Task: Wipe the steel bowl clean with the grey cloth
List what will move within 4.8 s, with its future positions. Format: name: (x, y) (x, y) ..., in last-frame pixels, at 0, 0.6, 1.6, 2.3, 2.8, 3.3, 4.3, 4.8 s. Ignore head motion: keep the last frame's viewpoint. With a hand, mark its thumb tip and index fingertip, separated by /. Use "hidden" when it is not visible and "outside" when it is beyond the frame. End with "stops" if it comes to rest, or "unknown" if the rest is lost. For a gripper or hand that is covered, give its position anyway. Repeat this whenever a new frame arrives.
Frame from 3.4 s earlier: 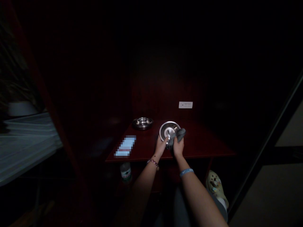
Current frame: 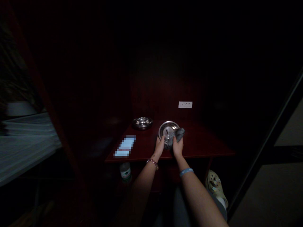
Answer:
left hand: (165, 135)/(164, 132) (170, 138)/(166, 131) (160, 134)/(162, 133) (169, 137)/(165, 130) (167, 137)/(165, 132) (161, 134)/(162, 134) (170, 138)/(166, 132) (165, 136)/(166, 134)

